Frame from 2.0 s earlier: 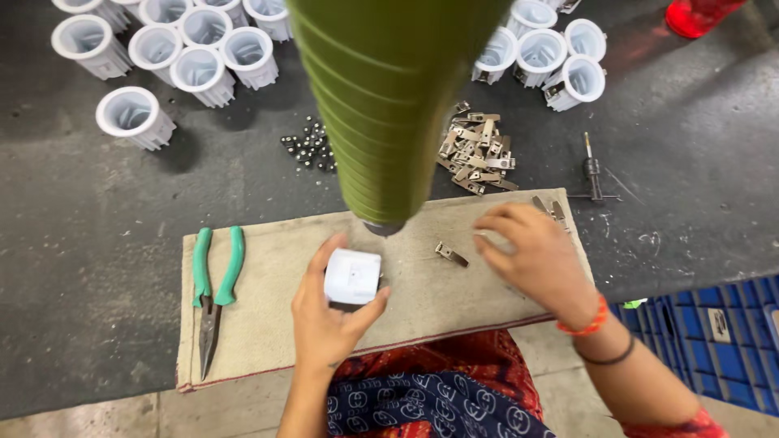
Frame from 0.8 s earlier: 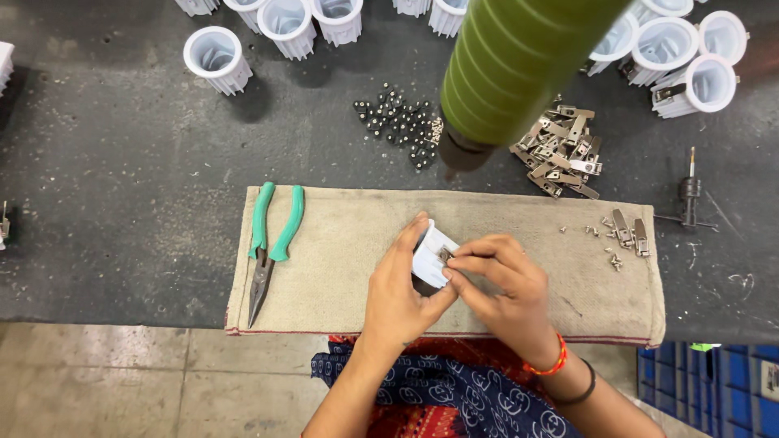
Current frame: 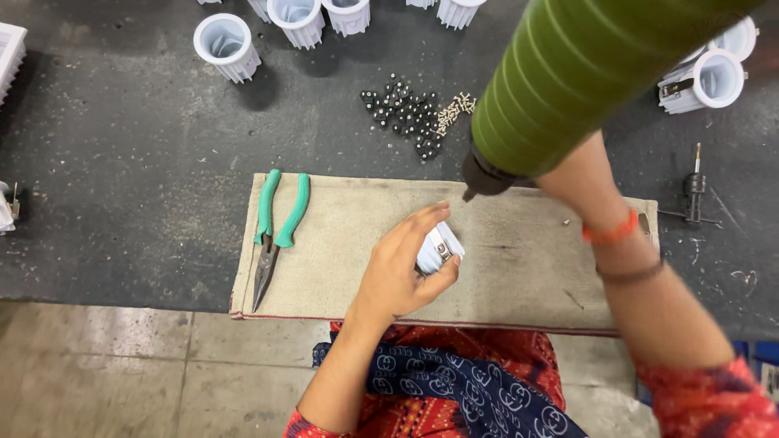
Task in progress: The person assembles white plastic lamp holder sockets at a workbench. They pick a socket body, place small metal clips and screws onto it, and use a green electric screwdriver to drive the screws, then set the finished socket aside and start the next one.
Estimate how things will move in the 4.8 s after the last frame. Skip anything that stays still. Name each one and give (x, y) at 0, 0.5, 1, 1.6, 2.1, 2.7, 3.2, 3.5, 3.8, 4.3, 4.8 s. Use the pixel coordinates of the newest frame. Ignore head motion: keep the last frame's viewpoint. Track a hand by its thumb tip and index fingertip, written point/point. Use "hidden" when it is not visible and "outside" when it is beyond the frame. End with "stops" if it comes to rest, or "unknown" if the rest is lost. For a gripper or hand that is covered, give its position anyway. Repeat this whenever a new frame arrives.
white plastic socket body: (439, 249) (450, 298) (453, 309) (457, 314) (452, 317) (444, 312) (417, 324) (388, 321) (370, 316) (361, 323) (378, 332)
metal spring clip: (443, 249) (453, 299) (455, 310) (457, 312) (451, 316) (449, 316) (422, 327) (397, 318) (392, 321) (385, 326) (380, 331)
left hand: (453, 259)/(446, 210) (467, 307)/(445, 256) (472, 318)/(446, 272) (476, 326)/(456, 278) (470, 331)/(450, 280) (462, 325)/(440, 275) (435, 337)/(412, 287) (409, 333)/(386, 286) (389, 327)/(367, 281) (379, 329)/(357, 286) (393, 342)/(370, 300)
right hand: (514, 143)/(512, 121) (482, 129)/(491, 119) (468, 144)/(478, 115) (479, 157)/(481, 129) (470, 160)/(476, 150) (480, 158)/(477, 148) (466, 237)/(458, 225) (407, 332)/(398, 322) (383, 325)/(375, 316) (382, 312)/(385, 304) (439, 366)/(439, 329)

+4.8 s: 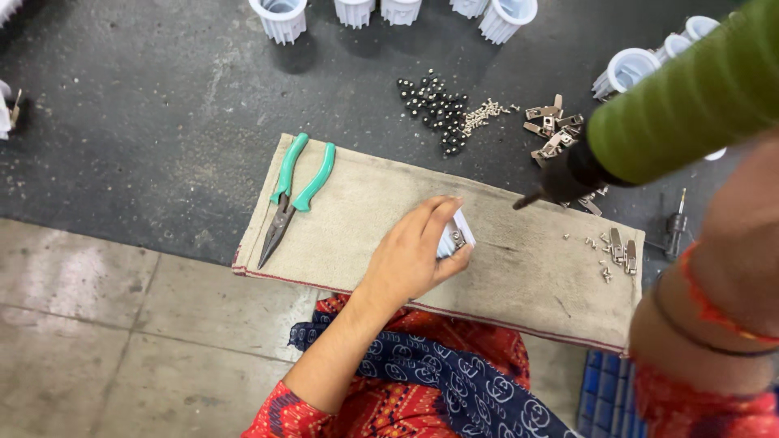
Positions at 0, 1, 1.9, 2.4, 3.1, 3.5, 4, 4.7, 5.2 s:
green electric screwdriver: (694, 103) outside (635, 267) (593, 276) (525, 179) (581, 277) outside stops
white plastic socket body: (454, 236) (517, 314) (449, 267) (407, 250) (377, 162) (413, 295) (511, 397) (604, 409) (617, 341)
metal spring clip: (456, 235) (490, 283) (460, 260) (440, 251) (421, 200) (438, 283) (489, 331) (545, 348) hidden
left hand: (468, 250)/(454, 200) (503, 298)/(491, 246) (470, 272)/(459, 225) (450, 261)/(437, 217) (429, 215)/(417, 173) (447, 297)/(438, 252) (501, 350)/(478, 293) (549, 364)/(547, 312) (548, 350)/(552, 308)
right hand: (714, 142)/(704, 113) outside (652, 286)/(660, 263) (620, 293)/(614, 280) (531, 197)/(551, 140) (571, 287)/(609, 234) (565, 337)/(576, 319) (545, 360)/(557, 341) (536, 329)/(543, 294)

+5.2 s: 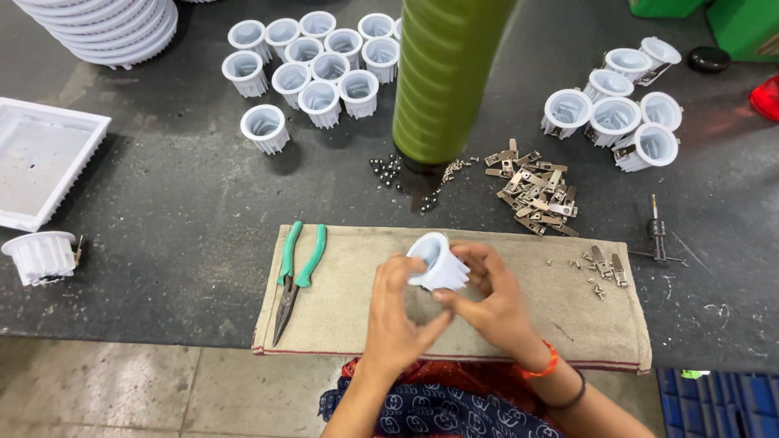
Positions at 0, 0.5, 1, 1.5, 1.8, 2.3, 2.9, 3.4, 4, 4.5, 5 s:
green electric screwdriver: (448, 67) (448, 67) (448, 67) (448, 67) (448, 67) (448, 67) (448, 67) (561, 194) (546, 243) (528, 231) (510, 236)
white plastic socket body: (437, 263) (493, 267) (616, 158) (628, 121) (630, 113) (621, 93) (610, 97) stops
white plastic socket body: (358, 92) (358, 92) (358, 92) (358, 92) (358, 92) (358, 92) (404, 132) (462, 292) (469, 283) stops
white socket with metal clip: (566, 113) (566, 113) (566, 113) (566, 113) (575, 103) (587, 75) stops
white socket with metal clip: (612, 120) (612, 120) (612, 120) (624, 92) (629, 87) (626, 67) (622, 73) (622, 73) (622, 73) hidden hidden
white socket with metal clip: (658, 112) (658, 112) (659, 121) (675, 89) (674, 87) (667, 69) (658, 75) stops
white socket with metal clip: (607, 86) (607, 86) (607, 86) (607, 86) (608, 68) (629, 41) (661, 80) hidden hidden hidden hidden
left hand: (448, 308)/(421, 262) (445, 299)/(441, 264) (446, 142)/(427, 106) (595, 120)/(585, 80) (671, 99)/(664, 75) (648, 70)/(660, 32) (484, 124)/(473, 130) (460, 293)/(472, 277) (480, 300)/(448, 264) (413, 233)/(422, 218) (427, 224)/(420, 220)
right hand: (444, 294)/(446, 262) (493, 280)/(500, 249) (604, 175)/(638, 152) (642, 124)/(676, 83) (655, 102)/(685, 55) (652, 81)/(684, 45) (640, 293)/(633, 264) (559, 273)/(569, 187) (512, 247)/(528, 234) (485, 244)/(501, 232) (486, 241)/(501, 225)

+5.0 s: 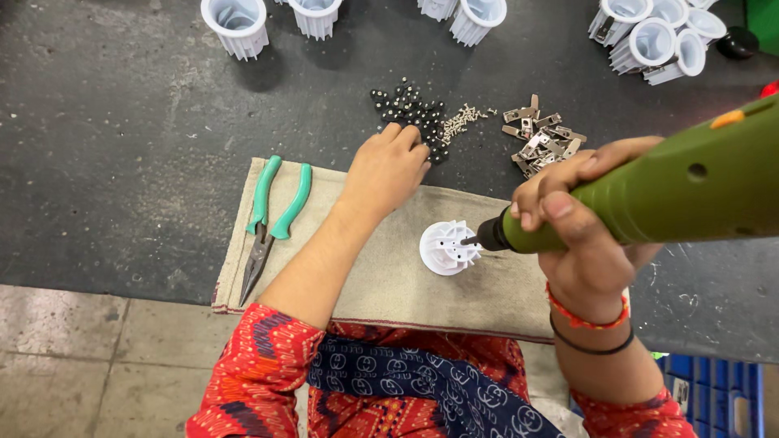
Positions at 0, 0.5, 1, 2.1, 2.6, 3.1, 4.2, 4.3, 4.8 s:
green electric screwdriver: (657, 189) (635, 190) (629, 182) (683, 213) (668, 207) (670, 210) (669, 182) (703, 202) (726, 207)
small black screw terminal: hidden hidden hidden (481, 247) (482, 245) (469, 250) (468, 250) (468, 256) hidden
left hand: (431, 164)/(422, 158) (420, 141)/(418, 131) (422, 138)/(420, 128) (469, 263)/(471, 248) (470, 256)/(467, 247) (475, 274)/(463, 227) (469, 285)/(457, 216) (453, 293)/(450, 227) (467, 278)/(463, 231)
right hand: (561, 195)/(597, 172) (550, 188)/(585, 165) (537, 189)/(572, 165) (601, 206)/(644, 186) (572, 205)/(616, 188) (600, 199)/(644, 175) (609, 184)/(643, 155) (661, 194)/(695, 170) (594, 216)/(630, 190)

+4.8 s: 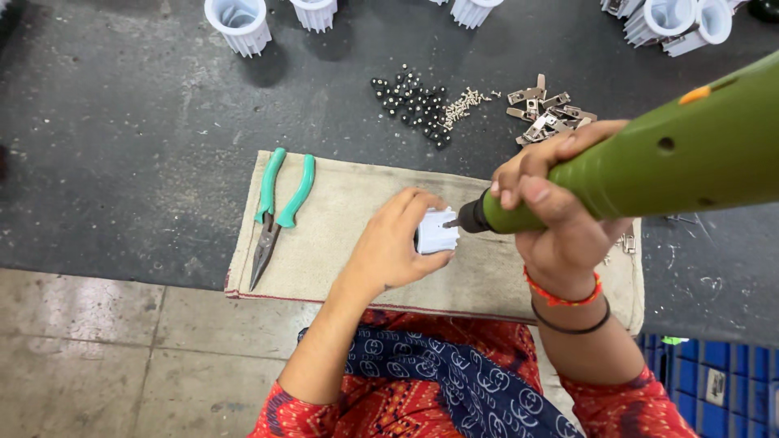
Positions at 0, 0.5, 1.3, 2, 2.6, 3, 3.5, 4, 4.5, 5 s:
green electric screwdriver: (645, 164) (618, 126) outside (721, 64) stops
white plastic socket body: (437, 231) (436, 227) (432, 222) (436, 221) (439, 219) (442, 221) (442, 218) (449, 213) stops
metal spring clip: hidden hidden hidden hidden (504, 222) (457, 214) stops
left hand: (444, 254)/(440, 208) (457, 249)/(421, 181) (454, 238)/(427, 177) (456, 240)/(428, 173) (458, 241)/(431, 175) (462, 244)/(441, 181) (461, 245)/(445, 178) (469, 231)/(457, 177) (471, 224)/(458, 171) (469, 224)/(455, 172)
right hand: (538, 182)/(572, 156) (486, 171)/(526, 135) (636, 163)/(577, 106) (527, 112)/(508, 99) (495, 231)/(508, 216) (468, 241)/(474, 222) (458, 231)/(461, 220) (479, 140)/(471, 126) (444, 121)/(451, 112) (452, 120)/(451, 113)

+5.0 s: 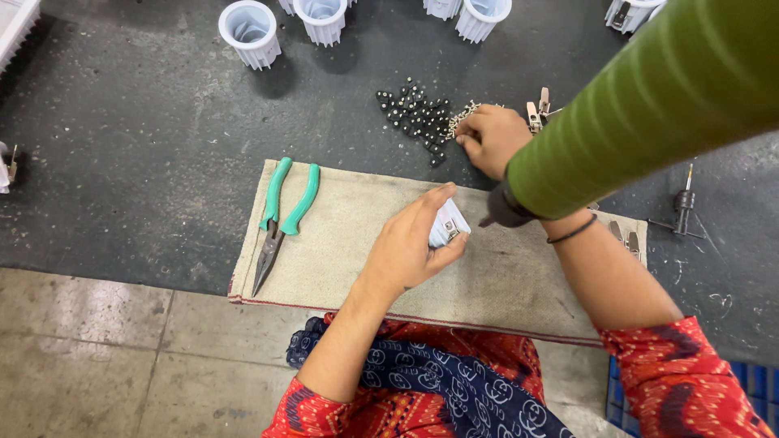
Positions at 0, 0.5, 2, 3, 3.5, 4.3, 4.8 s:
green electric screwdriver: (663, 97) (663, 97) (608, 131) (590, 157) (574, 155) (683, 127) outside
white plastic socket body: (448, 225) (449, 221) (449, 224) (444, 223) (447, 204) (444, 214) (436, 227)
metal spring clip: (450, 227) (455, 217) (452, 226) (449, 223) (447, 206) (445, 218) (437, 226)
left hand: (464, 238)/(450, 185) (466, 237)/(452, 183) (466, 237)/(447, 187) (462, 235)/(443, 184) (459, 217)/(439, 168) (457, 227)/(439, 176) (450, 235)/(430, 189)
right hand: (449, 133)/(448, 126) (474, 226)/(466, 212) (608, 126)/(604, 81) (523, 158)/(557, 137) (512, 147)/(551, 121) (743, 127)/(731, 78) outside

